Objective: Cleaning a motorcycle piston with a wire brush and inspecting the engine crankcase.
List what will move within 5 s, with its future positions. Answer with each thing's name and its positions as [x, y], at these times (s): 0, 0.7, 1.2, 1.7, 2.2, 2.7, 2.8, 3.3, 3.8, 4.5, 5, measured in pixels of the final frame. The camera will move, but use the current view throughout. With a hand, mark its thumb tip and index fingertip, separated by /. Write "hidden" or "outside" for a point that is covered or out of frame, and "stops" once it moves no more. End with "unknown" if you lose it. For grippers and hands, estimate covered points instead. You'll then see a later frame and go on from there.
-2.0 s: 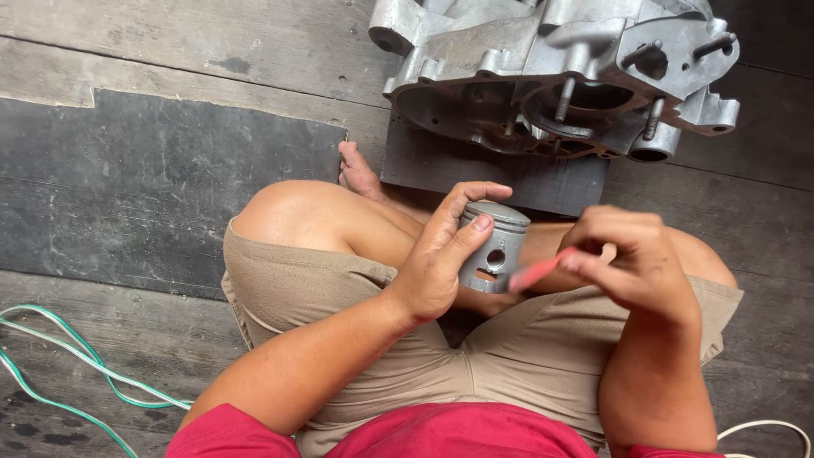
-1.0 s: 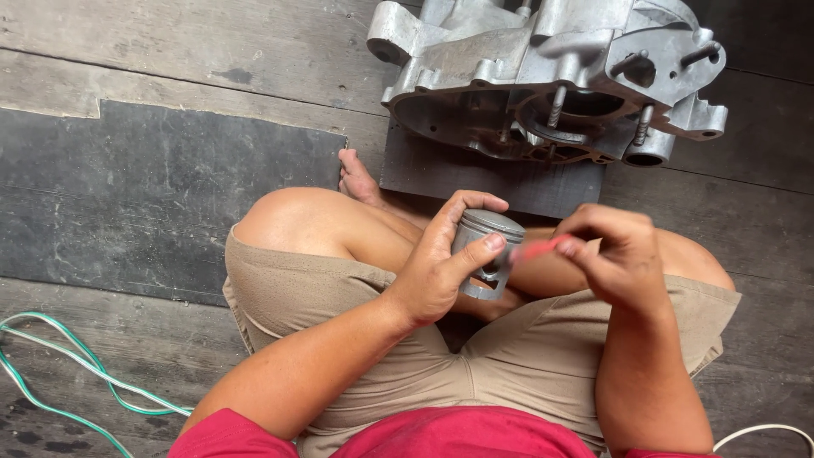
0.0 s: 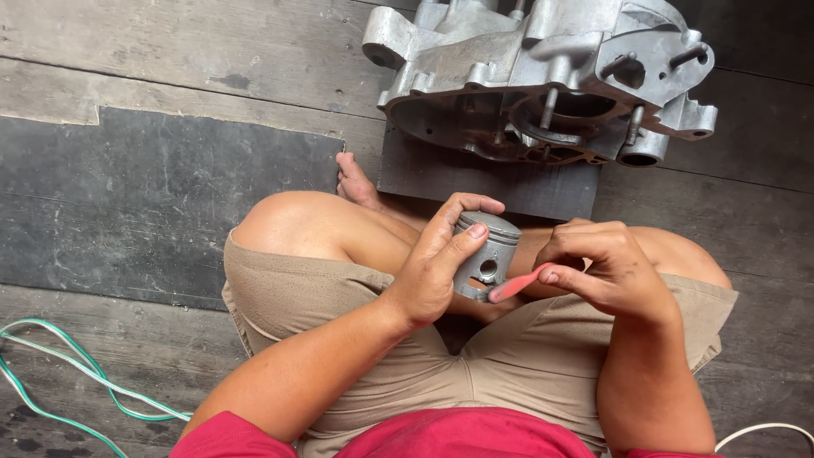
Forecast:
grey metal piston: [486, 257] [489, 260] [487, 263] [488, 265] [482, 260] [484, 260] [484, 260] [485, 256] [488, 254] [482, 256] [478, 239]
red-handled wire brush: [527, 280] [550, 248] [529, 284] [527, 291] [541, 261] [538, 239] [522, 281] [528, 274] [519, 283] [528, 251] [521, 257]
left hand: [477, 231]/[497, 209] [488, 238]/[503, 208] [493, 245]/[506, 212] [484, 236]/[505, 208] [498, 242]/[504, 198] [483, 232]/[506, 202] [484, 232]/[505, 202] [486, 227]/[500, 197] [488, 228]/[506, 201] [474, 225]/[496, 200] [516, 271]/[497, 213]
right hand: [538, 278]/[544, 277] [556, 254]/[551, 253] [543, 270]/[544, 275] [538, 272]/[534, 275] [547, 262]/[550, 265] [547, 248]/[547, 255] [540, 263]/[543, 267] [543, 256]/[548, 263] [532, 267]/[538, 270] [538, 249]/[535, 258] [551, 167]/[591, 124]

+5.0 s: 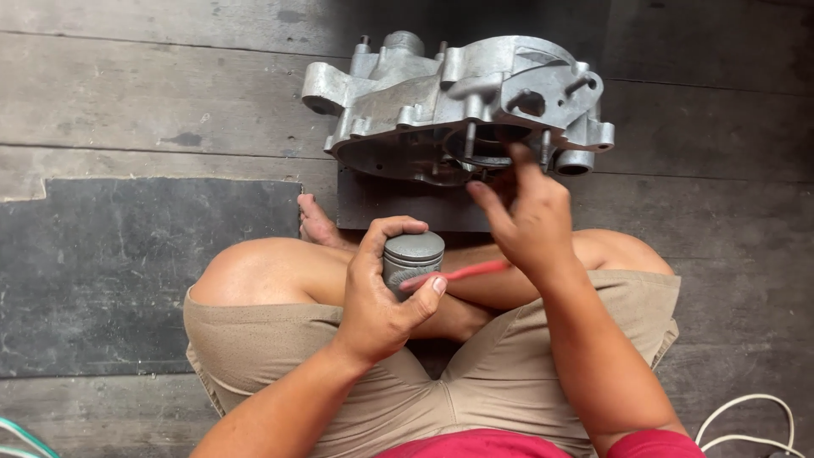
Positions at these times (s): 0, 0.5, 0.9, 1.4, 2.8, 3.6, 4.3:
grey metal piston: [413, 263] [419, 267] [425, 275] [418, 283] [396, 290] [372, 273] [390, 263]
red-handled wire brush: [454, 274] [466, 292] [472, 303] [465, 311] [433, 321] [401, 317] [418, 308]
aluminium engine crankcase: [459, 109] [454, 109] [454, 108] [454, 110] [461, 122] [451, 206] [450, 211]
left hand: [450, 287]/[428, 237] [450, 294]/[433, 243] [455, 300]/[440, 246] [449, 305]/[435, 250] [416, 323]/[410, 259] [376, 308]/[394, 246] [395, 300]/[407, 236]
right hand: [473, 187]/[500, 145] [475, 146]/[494, 135] [466, 154]/[494, 153] [477, 143]/[499, 158] [591, 134]/[583, 90] [513, 329]/[551, 275] [487, 336]/[517, 311]

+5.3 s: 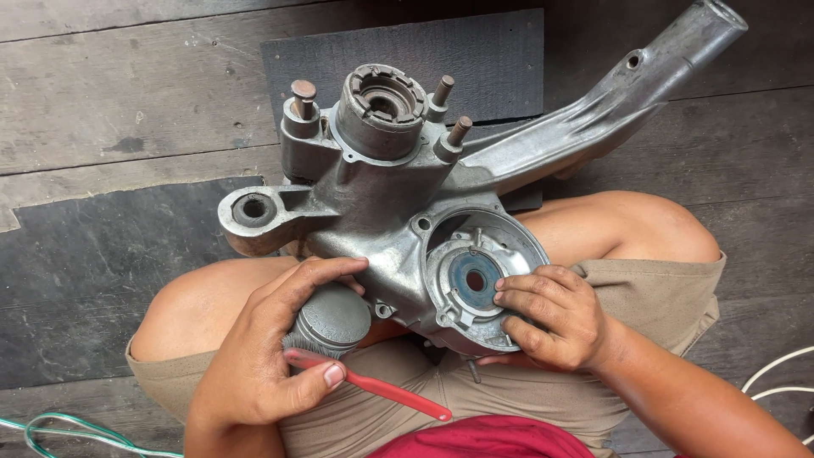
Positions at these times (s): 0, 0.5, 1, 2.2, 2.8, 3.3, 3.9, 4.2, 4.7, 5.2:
grey metal piston: [329, 322] [331, 320] [332, 317] [330, 317] [332, 318] [333, 318] [335, 323] [335, 323] [324, 319] [313, 335]
aluminium engine crankcase: [425, 206] [421, 204] [423, 205] [420, 205] [420, 207] [421, 207] [423, 212] [422, 212] [416, 205] [345, 169]
left hand: [337, 382]/[362, 268] [340, 379]/[365, 266] [341, 375]/[365, 264] [338, 376]/[363, 263] [339, 378]/[362, 263] [340, 377]/[363, 265] [341, 383]/[367, 270] [341, 381]/[366, 271] [333, 373]/[347, 256] [324, 388]/[343, 273]
right hand: [478, 346]/[508, 323] [494, 382]/[544, 314] [493, 378]/[523, 315] [555, 390]/[522, 295] [510, 365]/[498, 310] [510, 359]/[505, 311] [501, 367]/[522, 333] [500, 366]/[520, 333] [507, 366]/[523, 336] [477, 235]/[565, 66]

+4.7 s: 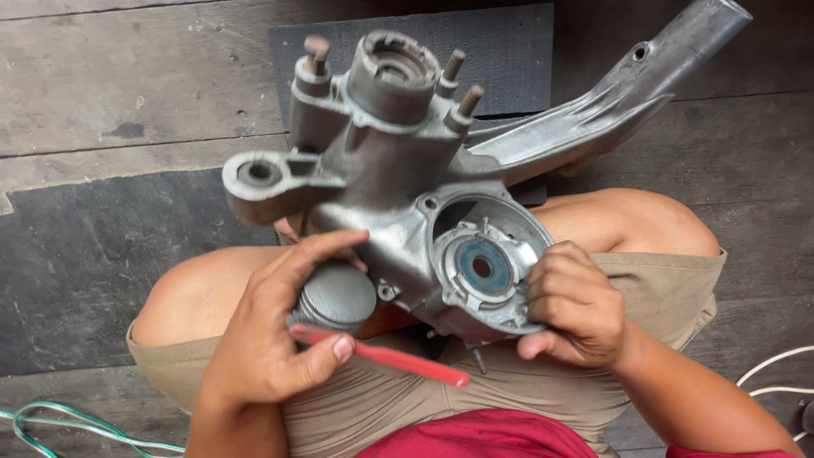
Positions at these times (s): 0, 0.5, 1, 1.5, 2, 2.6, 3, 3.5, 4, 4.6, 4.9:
grey metal piston: [336, 299] [326, 313] [344, 346] [354, 334] [357, 316] [366, 323] [357, 334] [310, 291] [282, 305] [299, 312] [303, 319]
red-handled wire brush: [378, 354] [369, 374] [367, 401] [384, 386] [388, 358] [385, 361] [368, 366] [340, 322] [403, 298] [409, 280] [423, 275]
aluminium engine crankcase: [430, 186] [296, 178] [348, 126] [405, 96] [382, 104] [369, 129] [378, 111] stops
left hand: [345, 352]/[359, 239] [336, 365]/[356, 252] [353, 391]/[379, 294] [366, 374]/[386, 277] [373, 356]/[390, 262] [375, 365]/[396, 273] [372, 368]/[386, 280] [336, 321]/[319, 227] [249, 321]/[300, 207] [285, 316]/[324, 239] [281, 319]/[330, 240]
right hand: [514, 352]/[529, 324] [490, 213]/[578, 47] [532, 158]/[630, 50] [538, 90]/[640, 44] [526, 170]/[570, 141] [453, 204]/[495, 173] [468, 199]/[505, 139] [448, 340]/[460, 256] [416, 298]/[415, 285] [417, 279]/[416, 266] [432, 267]/[429, 251]

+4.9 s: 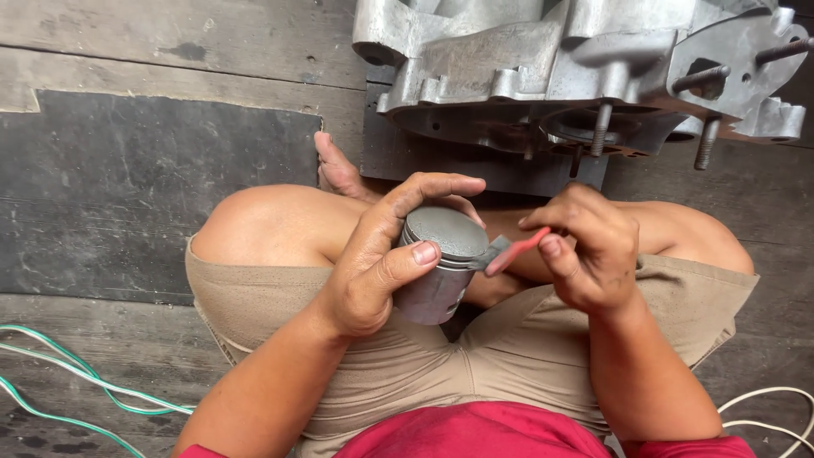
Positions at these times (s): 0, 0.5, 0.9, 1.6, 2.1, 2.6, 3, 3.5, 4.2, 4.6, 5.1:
grey metal piston: [439, 261] [457, 280] [467, 274] [468, 283] [454, 277] [457, 277] [464, 274] [475, 292] [461, 270] stops
red-handled wire brush: [516, 249] [508, 279] [499, 312] [508, 313] [535, 256] [509, 304] [544, 244] [519, 318] [516, 285] [541, 244] [505, 306]
left hand: [427, 253]/[473, 186] [450, 292]/[490, 224] [456, 281]/[494, 193] [483, 327]/[515, 229] [473, 312]/[505, 220] [480, 340]/[505, 232] [479, 348]/[502, 199] [487, 336]/[502, 227] [465, 294]/[487, 180] [481, 308]/[492, 184] [474, 302]/[494, 195]
right hand: [533, 240]/[522, 228] [532, 258]/[515, 238] [532, 281]/[517, 251] [540, 292]/[528, 250] [551, 265]/[542, 227] [532, 283]/[524, 242] [564, 256]/[556, 221] [542, 296]/[546, 256] [547, 269]/[544, 235] [558, 249]/[554, 223] [535, 284]/[536, 250]

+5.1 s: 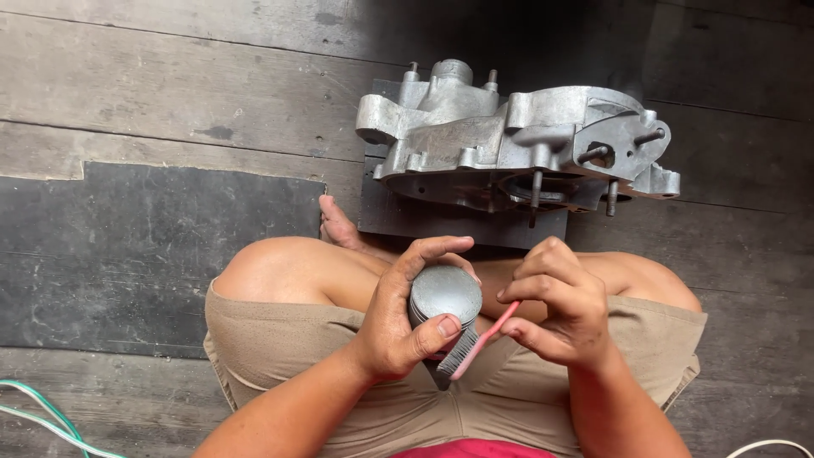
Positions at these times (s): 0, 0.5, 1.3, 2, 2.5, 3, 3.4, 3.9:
red-handled wire brush: [483, 338] [510, 280] [496, 343] [508, 309] [493, 323] [493, 333] [516, 308] [473, 352]
left hand: [452, 327]/[465, 243] [444, 334]/[466, 250] [454, 349]/[472, 266] [463, 348]/[481, 279] [449, 340]/[471, 267] [447, 342]/[476, 275] [457, 349]/[481, 284] [459, 343]/[480, 279]
right hand: [507, 317]/[507, 289] [520, 283]/[520, 267] [511, 320]/[512, 292] [520, 302]/[522, 279] [502, 308]/[499, 286] [501, 319]/[505, 292] [519, 305]/[527, 284] [495, 339]/[497, 306]

